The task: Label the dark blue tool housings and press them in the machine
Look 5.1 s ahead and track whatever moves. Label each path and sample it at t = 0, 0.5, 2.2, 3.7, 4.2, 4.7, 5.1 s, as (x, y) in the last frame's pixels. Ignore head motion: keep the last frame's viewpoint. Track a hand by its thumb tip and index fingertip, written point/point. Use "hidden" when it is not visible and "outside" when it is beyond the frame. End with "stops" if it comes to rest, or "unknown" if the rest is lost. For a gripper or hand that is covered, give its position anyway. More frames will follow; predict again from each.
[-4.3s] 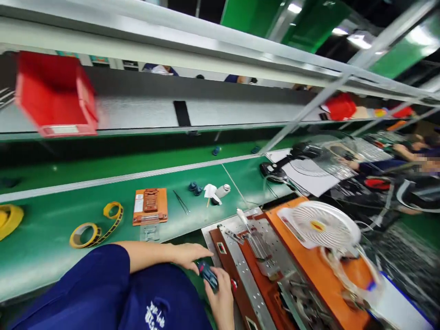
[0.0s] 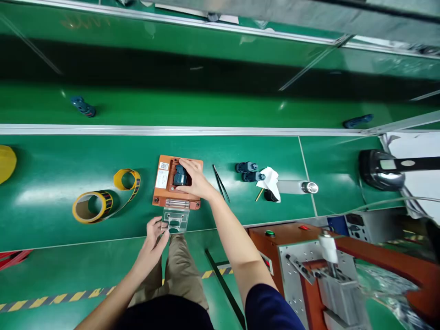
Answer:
black tweezers: (221, 182) (221, 182) (230, 179) (208, 166) stops
clear hinged jig cover: (175, 219) (177, 209) (182, 188) stops
left hand: (164, 230)/(160, 219) (156, 211)/(168, 200) (142, 165)/(140, 161) (140, 172)/(132, 161) (177, 209)/(182, 196) (175, 208)/(182, 195) (179, 203)/(185, 186)
right hand: (175, 188)/(178, 160) (179, 186)/(181, 163) (227, 191)/(230, 189) (193, 169)/(197, 169) stops

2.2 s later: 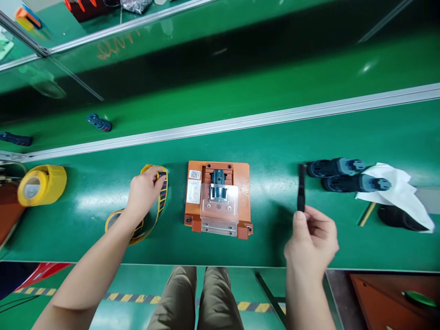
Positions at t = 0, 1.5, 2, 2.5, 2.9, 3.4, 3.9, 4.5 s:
black tweezers: (301, 191) (264, 174) (266, 173) (267, 173) (266, 174) (296, 179) (276, 194) (276, 194)
yellow roll of black labels: (136, 213) (131, 218) stops
clear hinged jig cover: (219, 204) (219, 204) (219, 204) (219, 204) (219, 204) (220, 204) (218, 248) (219, 248)
left hand: (166, 176)/(164, 172) (164, 185)/(156, 172) (215, 236)/(222, 218) (213, 234)/(221, 218) (217, 228)/(225, 204) (224, 219)/(219, 185) (206, 263)/(214, 253) (209, 262)/(217, 245)
right hand: (299, 211)/(304, 206) (237, 181)/(243, 179) (241, 182)/(245, 181) (239, 182)/(245, 181) (239, 182)/(245, 180) (280, 193)/(281, 186) (250, 210)/(239, 196) (225, 204)/(213, 195)

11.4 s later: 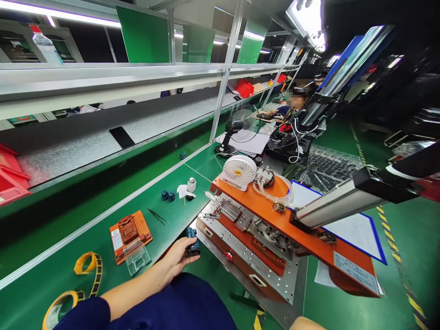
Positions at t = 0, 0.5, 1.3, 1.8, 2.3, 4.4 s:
dark blue tool housing: (192, 242) (194, 243) (210, 244) (222, 251) (228, 242) hidden
dark blue tool housing: hidden hidden hidden hidden (267, 240) (207, 267)
left hand: (195, 238)/(194, 239) (196, 240)/(195, 241) (215, 252)/(212, 246) (227, 264)/(222, 252) (233, 254)/(226, 239) (195, 271)/(200, 250)

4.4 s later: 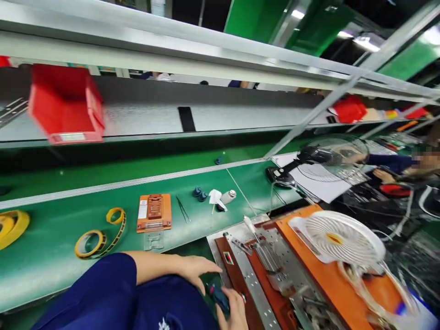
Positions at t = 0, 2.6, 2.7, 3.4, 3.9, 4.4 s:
dark blue tool housing: (219, 297) hidden hidden (87, 177) stops
dark blue tool housing: (218, 161) (217, 161) (210, 161) (147, 207) (147, 227) (157, 205)
right hand: (212, 292)/(214, 280) (213, 160)/(214, 157) (208, 160)/(209, 158) (149, 203)/(148, 192) (146, 231)/(147, 207) (156, 214)/(154, 196)

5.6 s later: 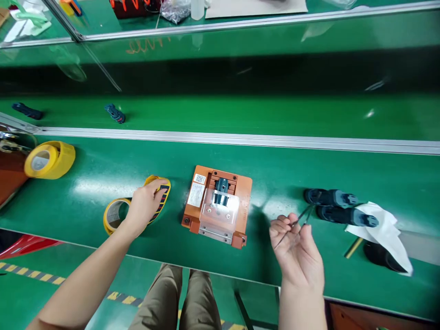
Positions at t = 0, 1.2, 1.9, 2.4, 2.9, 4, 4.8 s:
black tweezers: (294, 225) (186, 180) (274, 195) (275, 194) (275, 194) (318, 210) (282, 215)
yellow roll of black labels: (135, 207) (134, 219) (136, 211) stops
clear hinged jig cover: (220, 211) (220, 211) (220, 211) (220, 211) (220, 211) (223, 212) (213, 252)
left hand: (168, 191)/(167, 183) (145, 200)/(148, 200) (201, 225)/(205, 211) (211, 239)/(223, 225) (211, 238)/(224, 226) (226, 223)/(224, 189) (198, 250)/(206, 237)
right hand: (303, 221)/(283, 217) (162, 189)/(169, 188) (247, 195)/(249, 196) (247, 195)/(248, 196) (246, 195)/(248, 196) (289, 206)/(287, 207) (231, 214)/(220, 203)

